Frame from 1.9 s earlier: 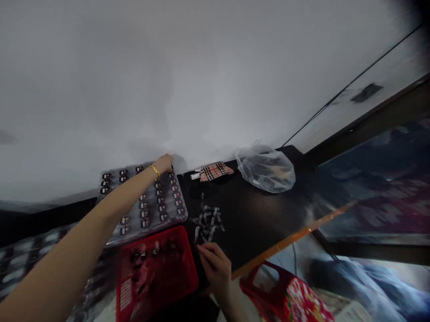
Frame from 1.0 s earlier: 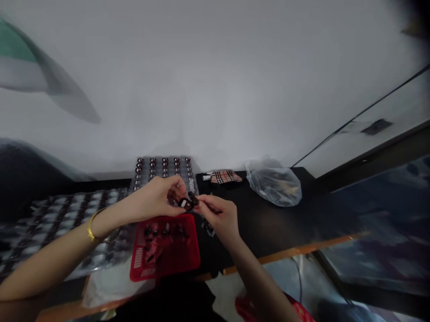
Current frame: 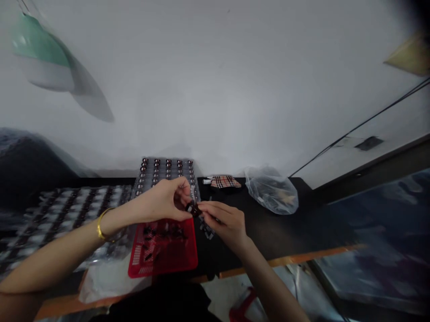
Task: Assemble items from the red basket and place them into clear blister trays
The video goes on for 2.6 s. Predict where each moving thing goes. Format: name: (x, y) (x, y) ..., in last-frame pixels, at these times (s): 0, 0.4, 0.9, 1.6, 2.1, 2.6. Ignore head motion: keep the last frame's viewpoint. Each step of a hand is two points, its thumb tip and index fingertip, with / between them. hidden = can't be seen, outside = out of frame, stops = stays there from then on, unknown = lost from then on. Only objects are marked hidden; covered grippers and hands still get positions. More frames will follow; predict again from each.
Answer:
small dark brown plastic housing with white insert: (191, 208) (189, 211) (174, 233) (91, 231) hidden hidden
small dark cover piece with clear tab: (196, 210) (193, 211) (175, 232) (91, 231) hidden hidden
left hand: (190, 217)/(186, 198) (191, 221)/(183, 199) (176, 241)/(175, 227) (92, 232)/(93, 231) (96, 233)/(98, 235) (94, 251)/(101, 244)
right hand: (205, 211)/(194, 210) (203, 217)/(191, 214) (177, 243)/(172, 238) (153, 277)/(147, 270) (172, 251)/(167, 248) (178, 251)/(177, 250)

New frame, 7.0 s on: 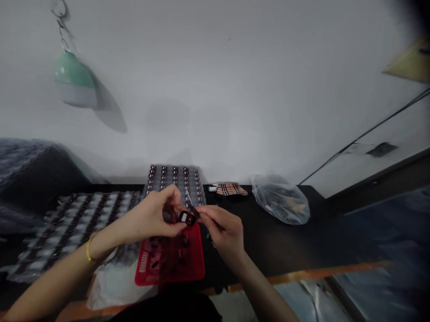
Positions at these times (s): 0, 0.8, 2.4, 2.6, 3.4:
small dark cover piece with clear tab: (193, 212) (194, 221) hidden hidden hidden
left hand: (184, 224)/(174, 208) (190, 229)/(182, 213) unknown
right hand: (202, 213)/(193, 212) (204, 228)/(193, 222) (154, 285)/(144, 281) (173, 257)/(168, 259) (180, 255)/(176, 253)

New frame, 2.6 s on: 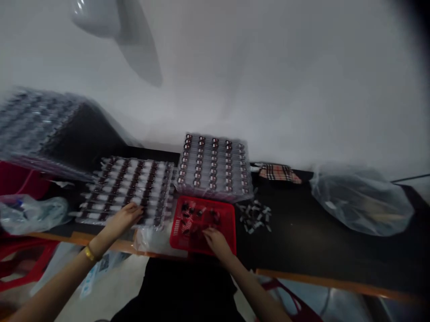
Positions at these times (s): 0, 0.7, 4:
left hand: (142, 214)/(144, 216) (146, 230)/(149, 222) (195, 256)/(190, 264)
right hand: (205, 234)/(200, 232) (211, 230)/(207, 227) (217, 252)/(216, 251)

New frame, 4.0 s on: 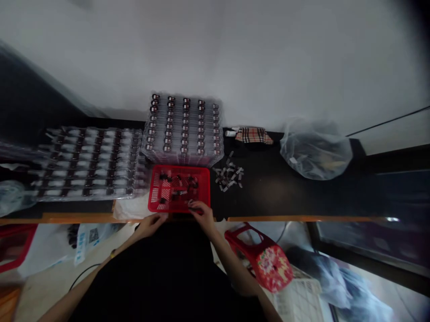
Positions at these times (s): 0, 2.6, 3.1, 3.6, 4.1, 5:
small dark brown plastic housing with white insert: hidden (163, 113) (213, 162) (214, 175) (201, 206) (159, 238)
small dark cover piece with clear tab: (190, 205) (201, 175) (227, 144) (226, 166) (205, 206) (159, 238)
left hand: (169, 215)/(166, 222) (161, 117)/(167, 112) (207, 170)/(209, 155) (210, 187)/(200, 162) (200, 216)/(179, 190) (155, 243)/(158, 238)
right hand: (191, 209)/(190, 208) (203, 173)/(199, 175) (235, 157)/(223, 148) (244, 174)/(226, 173) (227, 209)/(202, 214) (160, 240)/(160, 235)

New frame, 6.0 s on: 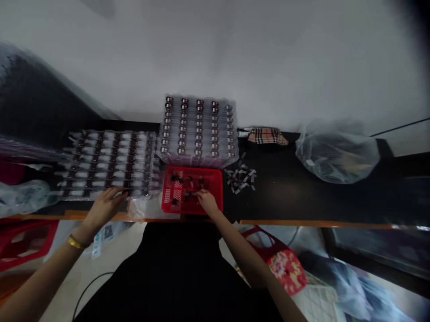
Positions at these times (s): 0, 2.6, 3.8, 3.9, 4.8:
small dark brown plastic housing with white insert: hidden (168, 99) (246, 187) (251, 193) (214, 187)
small dark cover piece with clear tab: hidden hidden (260, 192) (259, 195) (217, 187)
left hand: (124, 198)/(128, 195) (171, 101)/(171, 99) (272, 224)/(255, 185) (274, 228)/(256, 188) (222, 206)/(197, 174)

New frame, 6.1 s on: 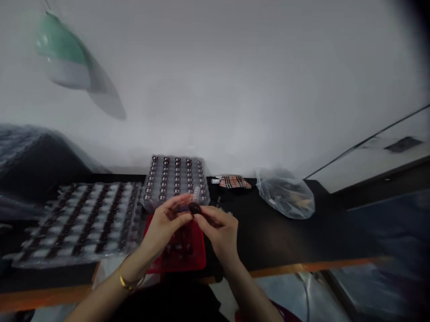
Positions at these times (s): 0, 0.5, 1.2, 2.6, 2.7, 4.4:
small dark brown plastic housing with white insert: (195, 208) (181, 209) (152, 246) (139, 185) (139, 185) hidden
small dark cover piece with clear tab: (195, 207) (181, 207) (152, 246) (139, 185) (139, 185) hidden
left hand: (193, 215)/(189, 198) (185, 214)/(173, 218) (148, 258)/(150, 259) unknown
right hand: (194, 215)/(192, 210) (183, 213)/(183, 221) (151, 263)/(148, 259) (176, 227)/(174, 221) (190, 229)/(187, 223) unknown

